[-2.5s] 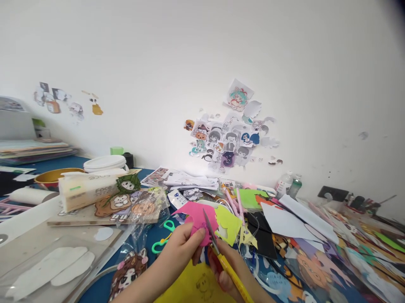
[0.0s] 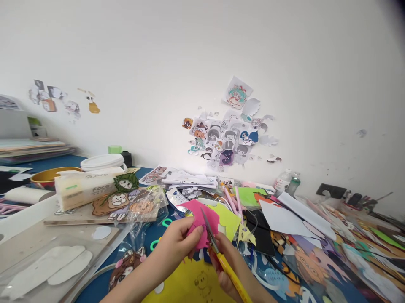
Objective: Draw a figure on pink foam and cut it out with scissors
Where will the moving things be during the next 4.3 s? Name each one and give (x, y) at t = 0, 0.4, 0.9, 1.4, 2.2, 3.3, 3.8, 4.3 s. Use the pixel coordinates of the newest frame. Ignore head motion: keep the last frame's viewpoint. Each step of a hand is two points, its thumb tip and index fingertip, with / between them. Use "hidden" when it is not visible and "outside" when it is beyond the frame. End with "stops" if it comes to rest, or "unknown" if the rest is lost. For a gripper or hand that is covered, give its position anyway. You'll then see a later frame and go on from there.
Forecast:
left hand: (204, 226)/(192, 243) (207, 227)/(197, 240) (209, 228)/(201, 246) (209, 229)/(199, 258) (210, 232)/(202, 254) (205, 222)/(197, 241) (206, 227)/(198, 243) (212, 233)/(207, 237)

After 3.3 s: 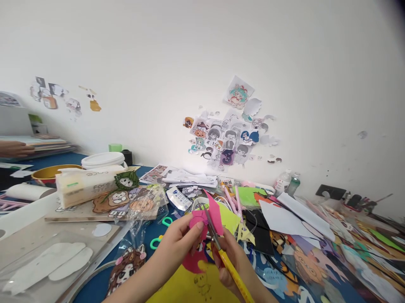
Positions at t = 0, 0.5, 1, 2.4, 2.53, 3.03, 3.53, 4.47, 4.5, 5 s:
left hand: (205, 221)/(197, 239) (205, 226)/(198, 241) (212, 232)/(206, 235) (207, 221)/(200, 240) (206, 221)/(200, 240) (205, 223)/(198, 243) (208, 223)/(200, 247) (208, 226)/(199, 245) (208, 226)/(199, 245) (205, 219)/(198, 242)
right hand: (221, 271)/(210, 226) (221, 272)/(201, 233) (218, 261)/(203, 234) (220, 268)/(201, 233) (220, 268)/(200, 236) (218, 270)/(203, 232) (225, 270)/(202, 232) (222, 265)/(201, 237) (222, 265)/(201, 237) (221, 269)/(200, 249)

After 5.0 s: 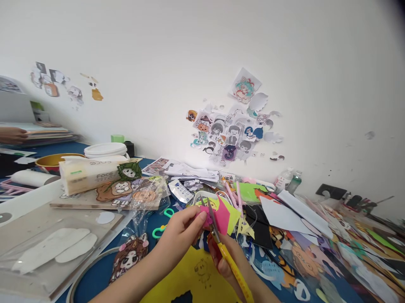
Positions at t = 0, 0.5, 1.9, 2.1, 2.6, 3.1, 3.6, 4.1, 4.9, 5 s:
yellow and red scissors: (220, 244) (219, 245) (221, 243) (220, 242) (222, 242) (221, 242) (221, 243) (222, 244) (217, 228) (217, 226)
pink foam piece: (208, 217) (208, 219) (211, 223) (211, 223) (213, 225) (213, 223) (213, 226) (211, 225) (204, 203) (204, 206)
left hand: (208, 212)/(201, 233) (208, 214)/(197, 233) (208, 216)/(205, 228) (210, 217)/(206, 229) (213, 220)/(208, 234) (211, 219)/(208, 233) (211, 218)/(207, 235) (209, 216)/(206, 233) (203, 201)/(202, 200) (204, 203)/(203, 203)
right hand: (224, 260)/(201, 239) (221, 260)/(204, 222) (222, 258)/(205, 220) (223, 257)/(202, 226) (224, 258)/(204, 219) unknown

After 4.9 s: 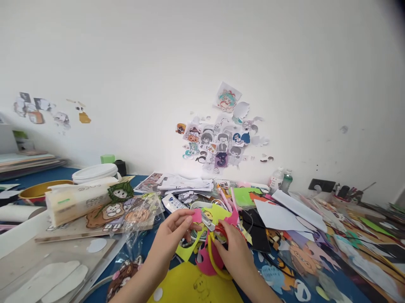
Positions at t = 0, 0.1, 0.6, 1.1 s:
pink foam piece: (197, 216) (197, 219) (201, 227) (209, 235)
left hand: (194, 214)/(196, 213) (196, 216)/(196, 216) (203, 223)/(196, 221) (210, 230)/(204, 234)
right hand: (218, 238)/(219, 221) (218, 239)/(218, 221) (216, 234)/(212, 232) (217, 232)/(218, 242)

